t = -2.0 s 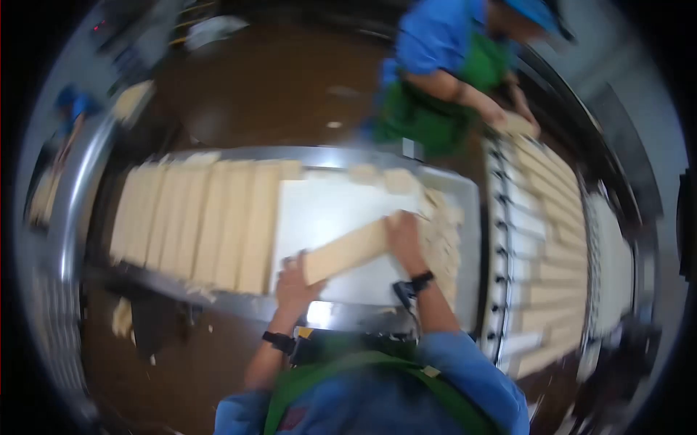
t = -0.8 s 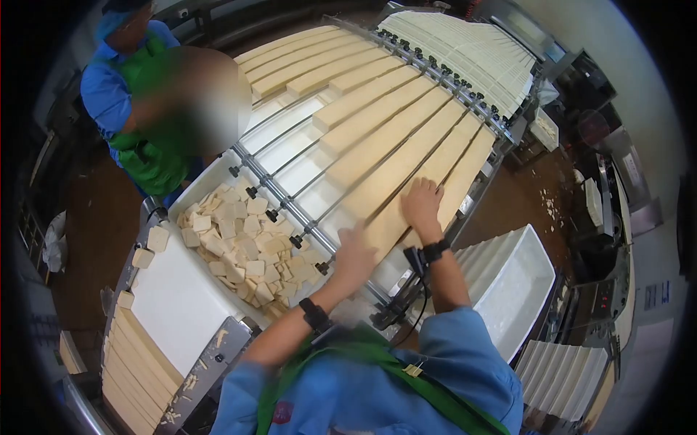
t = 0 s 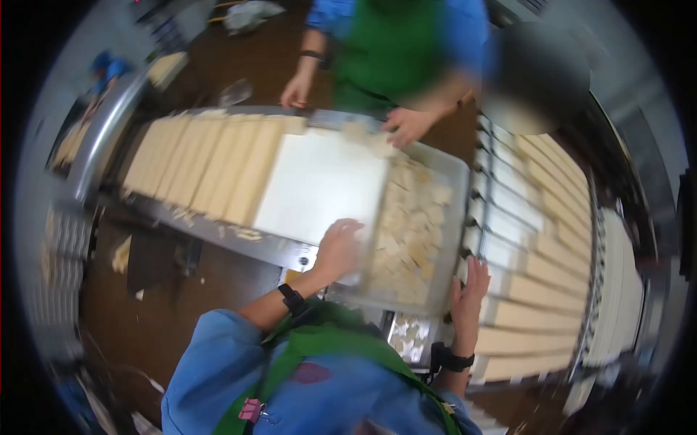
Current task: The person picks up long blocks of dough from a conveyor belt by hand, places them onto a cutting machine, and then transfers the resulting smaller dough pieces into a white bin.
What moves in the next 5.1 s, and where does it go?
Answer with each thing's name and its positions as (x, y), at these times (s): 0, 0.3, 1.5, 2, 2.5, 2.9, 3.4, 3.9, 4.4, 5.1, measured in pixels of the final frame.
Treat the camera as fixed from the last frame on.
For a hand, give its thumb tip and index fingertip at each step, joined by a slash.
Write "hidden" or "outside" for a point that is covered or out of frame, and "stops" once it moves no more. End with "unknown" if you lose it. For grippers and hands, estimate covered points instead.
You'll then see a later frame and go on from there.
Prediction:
long dough block: (229, 166) (229, 166) (235, 164) (293, 177) (338, 191) (475, 213) (509, 221) (519, 222) (518, 224) (528, 233)
small stack of dough slices: hidden hidden hidden hidden hidden hidden hidden hidden (499, 201) (497, 376)
left hand: (355, 246)/(361, 226) (239, 233)/(228, 222) (234, 201)/(213, 193) (259, 201)/(251, 177) (295, 208)/(290, 178) (431, 216)/(444, 182) (499, 215)/(508, 191) (484, 203)/(495, 179) (457, 202)/(469, 181) (368, 252)/(389, 232)
right hand: (453, 281)/(471, 260) (331, 205)/(327, 177) (247, 135)/(257, 123) (326, 158)/(351, 156) (372, 183)/(397, 179) (516, 213)/(529, 218) (524, 223)/(537, 231) (491, 202)/(507, 208) (471, 205)/(493, 204) (463, 371)/(489, 366)

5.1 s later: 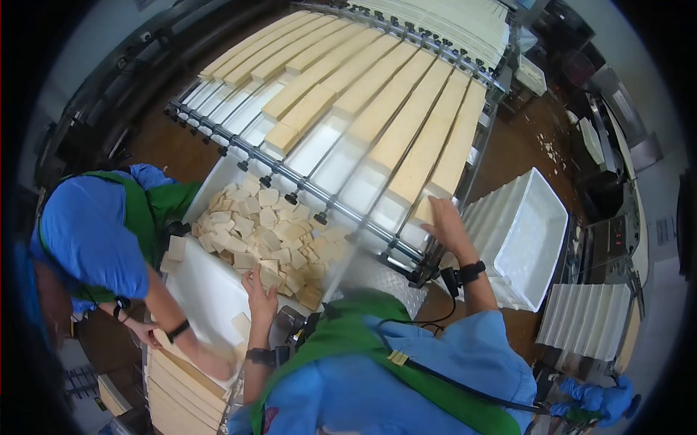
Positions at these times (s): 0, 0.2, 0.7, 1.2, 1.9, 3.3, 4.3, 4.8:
long dough block: hidden hidden (175, 380) (173, 383) (174, 372) (301, 139) (316, 130) (311, 136)
small stack of dough slices: (428, 210) (435, 195) (430, 197) hidden hidden (440, 192) stops
left hand: (271, 288)/(256, 264) (270, 295)/(255, 275) (220, 350)/(205, 347) (217, 387)/(209, 404) (209, 379)/(198, 388) (291, 177)/(267, 154) (257, 247)/(237, 229) (260, 277)/(238, 260)
right hand: (425, 225)/(430, 195) (430, 214)/(443, 181) (425, 207)/(441, 180) (179, 350)/(169, 343) (162, 326)/(155, 313) (323, 124)/(338, 115) (285, 175)/(293, 156) (284, 177)/(290, 160)

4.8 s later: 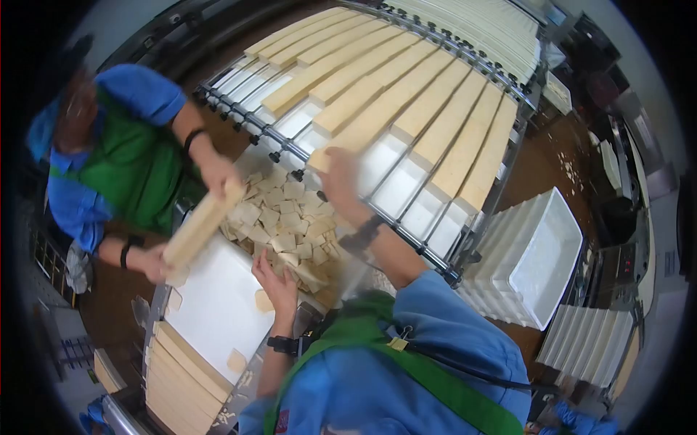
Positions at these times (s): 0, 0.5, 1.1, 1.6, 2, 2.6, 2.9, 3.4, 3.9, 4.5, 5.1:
long dough block: (357, 130) (436, 89) stops
long dough block: hidden (194, 354) (194, 354) (194, 354) (184, 340) (196, 312) (219, 288) (267, 227) (365, 152) (372, 141) (384, 132)
small stack of dough slices: (320, 161) (455, 224) (468, 201) (467, 199) hidden hidden hidden (461, 187) stops
left hand: (284, 267)/(263, 249) (292, 281)/(277, 260) (300, 281)/(289, 264) (229, 346)/(213, 343) (215, 360)/(204, 374) (213, 342)/(199, 352) (229, 331)/(202, 325) (251, 273)/(225, 260) (344, 177)/(324, 150) (327, 176)/(325, 148) (318, 202)/(315, 173)
right hand: (319, 169)/(327, 153) (451, 234)/(461, 213) (463, 216)/(480, 189) (448, 209)/(460, 177) (190, 297)/(175, 289) (171, 290)/(165, 278) (205, 257)/(208, 239) (284, 183)/(296, 168) (384, 127)/(398, 122) (336, 171)/(354, 150) (337, 193)/(345, 165)

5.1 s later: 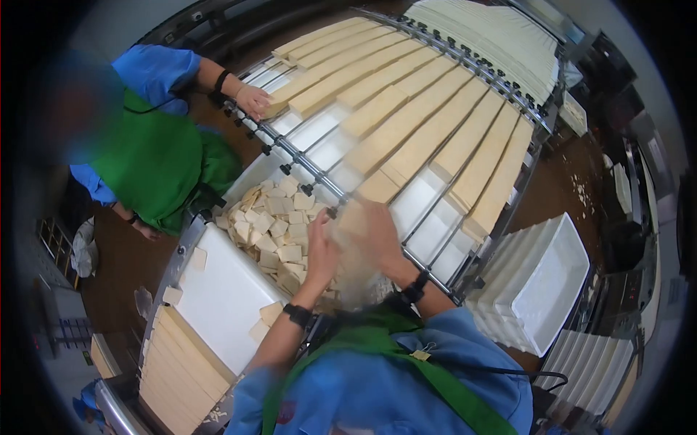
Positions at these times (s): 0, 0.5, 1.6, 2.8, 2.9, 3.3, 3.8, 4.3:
small stack of dough slices: (353, 217) (457, 262) (469, 238) (457, 192) (458, 194) (456, 191) (461, 190) (463, 187)
left hand: (330, 241)/(328, 210) (316, 280)/(301, 257) (329, 299)/(322, 284) (308, 305)/(303, 293) (305, 305)/(300, 293) (303, 309)/(297, 296) (301, 316)/(295, 304) (299, 317)/(294, 305)
right hand: (350, 233)/(359, 204) (452, 274)/(470, 244) (459, 252)/(477, 235) (450, 202)/(460, 174) (451, 200)/(461, 173) (451, 195)/(459, 171) (458, 196)/(467, 165) (467, 191)/(465, 158)

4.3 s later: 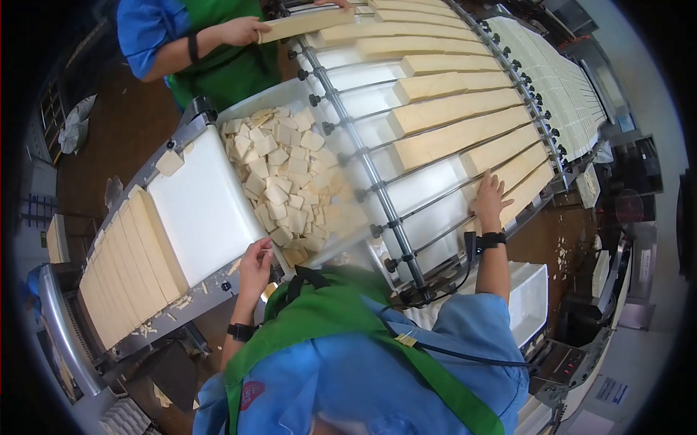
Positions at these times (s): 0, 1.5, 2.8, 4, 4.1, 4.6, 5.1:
long dough block: (159, 245) (135, 256) (307, 204) (450, 181) (452, 183) (466, 173) (466, 173)
long dough block: hidden hidden hidden hidden hidden (166, 261) (138, 246)
left hand: (270, 253)/(269, 239) (181, 278)/(160, 283) (261, 240)/(243, 207) (392, 195)/(399, 167) (392, 197)/(397, 166) (267, 240)/(259, 218) (185, 277)/(163, 284)
right hand: (479, 199)/(490, 169) (140, 208)/(138, 196) (363, 170)/(383, 158) (399, 198)/(425, 171) (400, 197)/(425, 169) (405, 194)/(419, 169) (238, 180)/(231, 157)

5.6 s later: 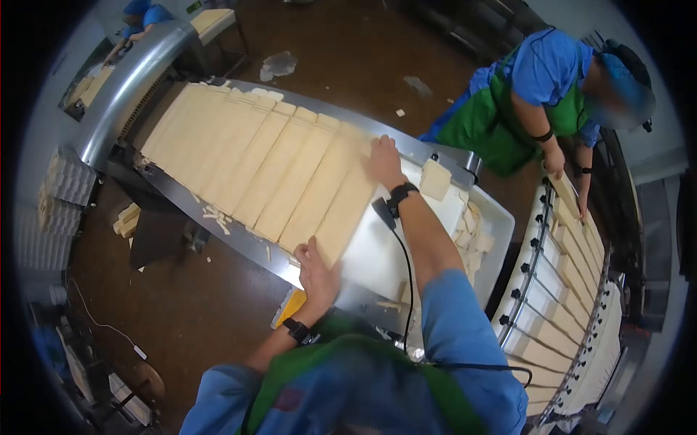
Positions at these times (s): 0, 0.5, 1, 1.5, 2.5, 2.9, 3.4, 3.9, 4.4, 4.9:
long dough block: (348, 210) (402, 238) (473, 312) (503, 405) (518, 410) (519, 409) (529, 393) (529, 393) hidden hidden
long dough block: hidden hidden hidden hidden hidden hidden (381, 251) (343, 209) (332, 202) (386, 229)
left hand: (338, 263)/(312, 237) (365, 270)/(352, 236) (400, 298)/(411, 273) (473, 407)/(495, 389) (496, 402)/(510, 394) (490, 401)/(507, 390) (414, 329)/(429, 320) (325, 263)/(296, 243) (327, 258)/(299, 234) (355, 264)/(344, 229)
right hand: (362, 157)/(373, 144) (435, 206)/(449, 202) (486, 299)/(502, 302) (525, 399)/(519, 398) (502, 394)/(513, 395) (483, 395)/(506, 389) (487, 382)/(512, 374) (371, 228)/(381, 199) (348, 150)/(360, 143) (429, 201)/(440, 205)

